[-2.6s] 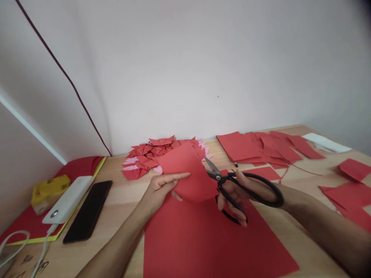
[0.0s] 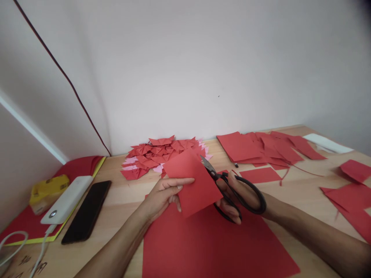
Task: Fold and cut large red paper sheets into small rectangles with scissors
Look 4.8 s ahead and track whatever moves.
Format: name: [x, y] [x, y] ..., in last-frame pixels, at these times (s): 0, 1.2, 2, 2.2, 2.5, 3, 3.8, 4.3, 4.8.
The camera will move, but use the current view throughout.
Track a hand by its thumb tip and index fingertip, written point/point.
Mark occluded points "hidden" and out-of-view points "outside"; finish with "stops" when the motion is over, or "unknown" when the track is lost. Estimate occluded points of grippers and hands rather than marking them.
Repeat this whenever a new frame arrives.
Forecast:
left hand: [184, 187]/[192, 181] [185, 188]/[194, 182] [188, 190]/[195, 183] [188, 190]/[195, 183] [188, 191]/[196, 184] [188, 189]/[196, 182] [182, 181]/[186, 166] stops
right hand: [229, 173]/[222, 209] [229, 173]/[217, 211] [225, 172]/[219, 208] [225, 174]/[220, 209] [228, 172]/[220, 211] [228, 171]/[220, 205] [233, 175]/[225, 217] [230, 176]/[222, 212] [230, 177]/[220, 210]

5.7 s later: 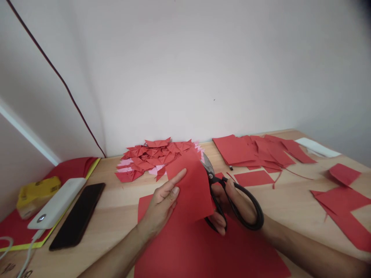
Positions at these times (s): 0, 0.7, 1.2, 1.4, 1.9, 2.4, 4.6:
left hand: [179, 187]/[182, 171] [178, 187]/[181, 172] [180, 188]/[184, 173] [180, 189]/[184, 173] [180, 189]/[184, 174] [179, 190]/[183, 174] [182, 192]/[189, 179]
right hand: [226, 176]/[213, 212] [221, 181]/[230, 224] [224, 176]/[215, 210] [223, 176]/[215, 210] [220, 179]/[228, 219] [225, 174]/[214, 206] [228, 176]/[211, 204]

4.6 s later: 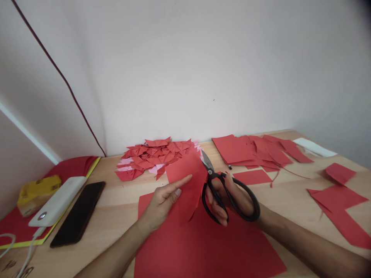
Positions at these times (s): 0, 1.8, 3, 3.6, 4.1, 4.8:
black-handled scissors: [220, 183] hidden [228, 167] [240, 167] [218, 224] [212, 228]
small red paper rectangle: [187, 184] [195, 194] [201, 200] [183, 177] [228, 146] [236, 148]
left hand: [181, 190]/[188, 178] [188, 199]/[190, 179] [191, 205]/[202, 187] [177, 178]/[179, 167] [219, 149]/[224, 140] [229, 151]/[232, 138]

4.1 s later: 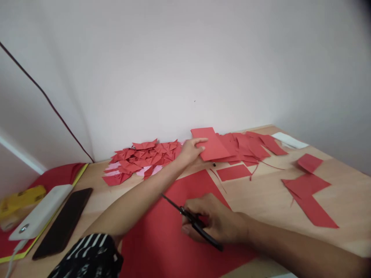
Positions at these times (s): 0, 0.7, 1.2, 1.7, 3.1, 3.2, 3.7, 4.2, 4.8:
black-handled scissors: [191, 219] [189, 223] [196, 204] [211, 159] [212, 172] [214, 174] [208, 196] stops
small red paper rectangle: [210, 144] [219, 146] [219, 146] [213, 147] stops
large red paper sheet: [174, 232] [174, 232] [174, 232] [174, 232] [159, 200] [158, 200] [154, 199] [152, 203] [162, 216]
left hand: [203, 148]/[208, 139] [214, 149]/[217, 137] [208, 148]/[209, 138] [201, 230]/[201, 195] [187, 222]/[183, 222] [185, 219]/[181, 220] [181, 209]/[176, 211] [181, 211]/[176, 214] [183, 204]/[182, 210]
right hand: [184, 234]/[199, 230] [184, 236]/[194, 230] [188, 214]/[197, 214] [208, 160]/[223, 166] [217, 173]/[225, 176] [220, 175]/[230, 180] unknown

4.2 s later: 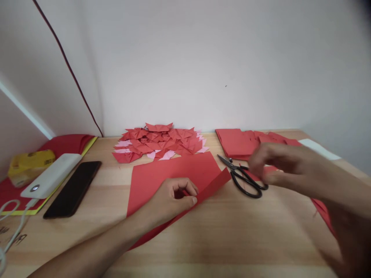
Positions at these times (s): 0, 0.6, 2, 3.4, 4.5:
large red paper sheet: [174, 189] [182, 203] [178, 175] [194, 180] [204, 194]
left hand: [198, 201]/[192, 203] [201, 195]/[198, 200] [160, 160]/[162, 151] [168, 162]/[169, 156] [163, 165]/[170, 163]
right hand: [248, 169]/[242, 165] [225, 178]/[235, 178] [220, 178]/[213, 178] [221, 165]/[221, 167] [225, 160]/[225, 164]

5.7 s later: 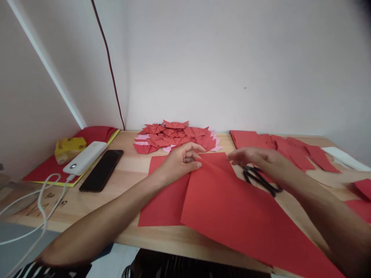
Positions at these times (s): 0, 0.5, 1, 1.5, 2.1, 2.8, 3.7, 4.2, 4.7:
large red paper sheet: [238, 210] [252, 197] [238, 184] [229, 185] [226, 187] [231, 192] [236, 196] [236, 206] [243, 213]
left hand: [204, 165]/[205, 154] [208, 159]/[211, 159] [205, 165]/[199, 167] [195, 160]/[189, 171] [191, 160]/[185, 169] [196, 164]/[190, 170] [198, 163]/[194, 162] [207, 165]/[201, 157] [228, 161]/[229, 153]
right hand: [239, 152]/[231, 159] [235, 153]/[237, 163] [248, 147]/[251, 159] [250, 150]/[253, 162] [243, 150]/[250, 159] [251, 148]/[259, 158] [259, 147]/[263, 160] [243, 152]/[236, 148] [239, 155]/[246, 164]

